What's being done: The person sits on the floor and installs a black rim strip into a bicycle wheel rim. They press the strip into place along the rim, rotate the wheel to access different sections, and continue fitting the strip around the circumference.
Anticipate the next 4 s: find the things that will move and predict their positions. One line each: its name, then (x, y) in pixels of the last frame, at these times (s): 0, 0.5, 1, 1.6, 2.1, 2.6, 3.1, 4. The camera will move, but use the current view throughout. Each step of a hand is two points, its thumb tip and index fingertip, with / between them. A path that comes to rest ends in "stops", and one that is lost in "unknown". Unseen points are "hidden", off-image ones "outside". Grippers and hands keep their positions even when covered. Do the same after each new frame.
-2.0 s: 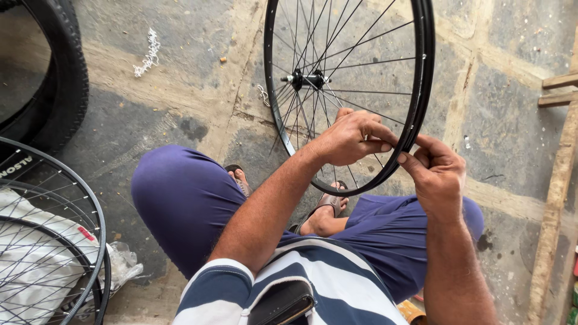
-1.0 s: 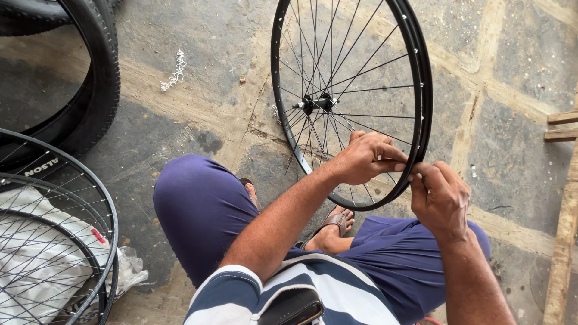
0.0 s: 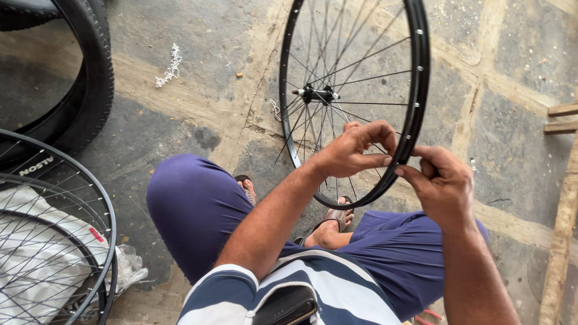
black spoked bicycle wheel: (349, 85) (342, 85) (343, 87) (345, 90) (344, 84) (346, 82) (332, 78) (332, 73)
left hand: (396, 162)/(396, 150) (390, 160)/(390, 147) (388, 153)/(387, 141) (392, 159)/(391, 147) (393, 160)/(392, 148) (372, 121)/(366, 115) (301, 99)/(287, 84) (299, 97)/(295, 92)
right hand: (398, 170)/(408, 150) (398, 168)/(409, 148) (396, 167)/(405, 145) (397, 169)/(407, 148) (398, 171)/(409, 149) (408, 119)/(415, 107) (361, 102)/(373, 101) (349, 91)/(354, 91)

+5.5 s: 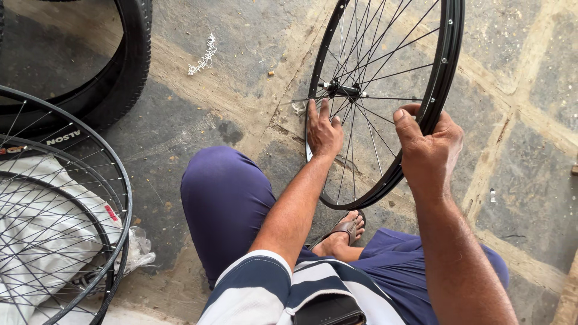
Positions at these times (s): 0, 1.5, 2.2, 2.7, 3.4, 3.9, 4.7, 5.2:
black spoked bicycle wheel: (376, 83) (380, 96) (396, 108) (392, 106) (400, 105) (392, 97) (392, 102) (401, 106)
left hand: (339, 108)/(322, 83) (394, 174)/(398, 163) (405, 173)/(400, 165) (403, 169)/(402, 163) (406, 168)/(404, 162) (400, 167)/(398, 154) (396, 168)/(394, 155) (401, 169)/(399, 159)
right hand: (401, 113)/(402, 113) (422, 163)/(420, 153) (398, 237)/(395, 229) (420, 219)/(420, 210) (419, 193)/(432, 185) (421, 191)/(422, 188) (390, 216)/(387, 214) (467, 133)/(464, 133)

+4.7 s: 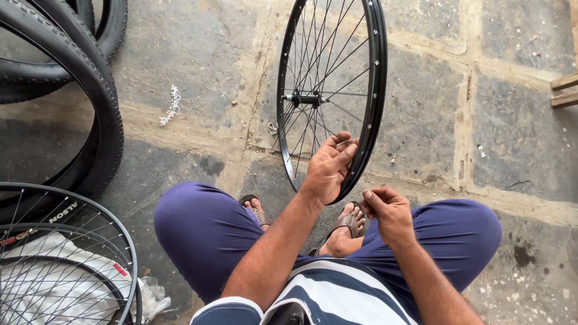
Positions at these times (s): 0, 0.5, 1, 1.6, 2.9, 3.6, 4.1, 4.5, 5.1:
black spoked bicycle wheel: (328, 92) (330, 92) (330, 90) (330, 91) (331, 94) (346, 96) (345, 95) (343, 100) (340, 116)
left hand: (349, 147)/(348, 137) (354, 146)/(353, 138) (355, 145)/(356, 137) (354, 143)/(354, 137) (329, 150)/(325, 146) (362, 157)/(359, 149) (362, 155)/(358, 148) (357, 157)/(356, 147) (320, 148)/(321, 145)
right hand: (368, 193)/(366, 192) (381, 97)/(380, 98) (358, 86)/(360, 88) (354, 88)/(355, 90) (354, 83)/(356, 85) (387, 171)/(387, 165) (374, 170)/(375, 164) (369, 167)/(383, 162) (459, 241)/(466, 243)

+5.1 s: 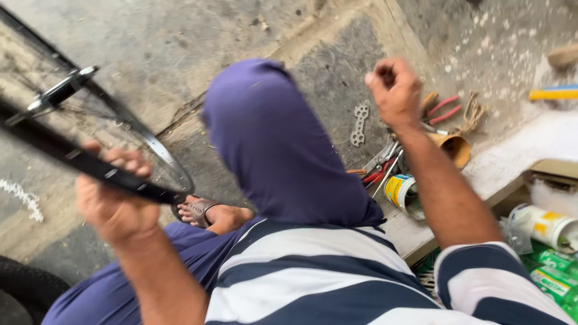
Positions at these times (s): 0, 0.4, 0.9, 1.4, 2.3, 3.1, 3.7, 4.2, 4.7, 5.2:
black spoked bicycle wheel: (59, 101) (96, 100) (98, 95) (94, 104) (95, 103) (99, 104) (98, 107) (99, 110) (106, 112) (97, 110)
handful of small silver spoke nipples: hidden (334, 147) (331, 140) (332, 132) (332, 118) (327, 115) hidden hidden hidden (351, 119)
left hand: (88, 166)/(96, 152) (87, 184)/(81, 169) (90, 186)/(85, 165) (82, 198)/(83, 176) (93, 193)/(92, 171) (89, 187)/(96, 164) (96, 181)/(102, 162) (96, 184)/(101, 164) stops
right hand: (367, 72)/(376, 67) (347, 139)/(349, 131) (328, 130)/(332, 123) (323, 127)/(329, 121) (322, 139)/(314, 137) (313, 115)/(336, 82) (332, 120)/(321, 113) (336, 117)/(331, 113) (336, 109)/(339, 111) (344, 101)/(340, 99)

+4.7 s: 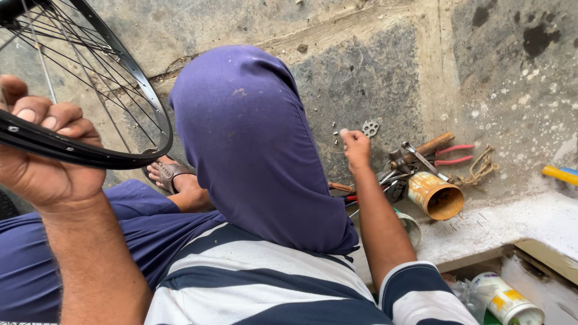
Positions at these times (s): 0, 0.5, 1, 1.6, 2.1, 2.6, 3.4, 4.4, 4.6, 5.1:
black spoked bicycle wheel: (47, 45) (34, 39) (35, 41) (37, 40) (43, 42) (9, 28) outside outside outside outside
handful of small silver spoke nipples: hidden (347, 138) hidden hidden (339, 143) (345, 116) hidden hidden hidden hidden
left hand: (10, 130)/(28, 106) (8, 133)/(24, 106) (12, 136)/(26, 106) (11, 136)/(23, 104) (4, 133)/(25, 97) (9, 119)/(28, 81) (87, 64)/(93, 29) (24, 20)/(27, 28) (24, 22)/(8, 4) (60, 31)/outside
right hand: (337, 121)/(339, 124) (347, 116)/(344, 112) (331, 113)/(334, 114) (337, 119)/(340, 119) (329, 135)/(334, 134) (350, 106)/(344, 105) outside outside outside outside

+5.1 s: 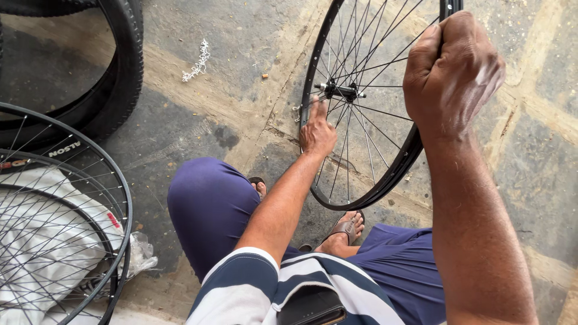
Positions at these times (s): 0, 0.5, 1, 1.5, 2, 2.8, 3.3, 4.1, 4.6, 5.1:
black spoked bicycle wheel: (374, 85) (372, 83) (376, 84) (379, 89) (379, 102) (390, 110) (386, 101) (375, 103) stops
left hand: (325, 120)/(321, 89) (332, 108)/(320, 84) (323, 102)/(319, 92) (345, 152)/(337, 152) (366, 183)/(368, 180) (387, 176)/(382, 164) (386, 174)/(384, 159) (380, 164)/(378, 150) (388, 169)/(384, 154) (382, 174)/(380, 156)
right hand: (449, 42)/(440, 59) (445, 41)/(439, 59) (448, 43)/(439, 60) (466, 40)/(459, 52) (522, 48)/(521, 44) (403, 202)/(409, 198) (399, 187)/(416, 181) (397, 176)/(403, 169) (419, 105)/(436, 110) (411, 107)/(430, 110)

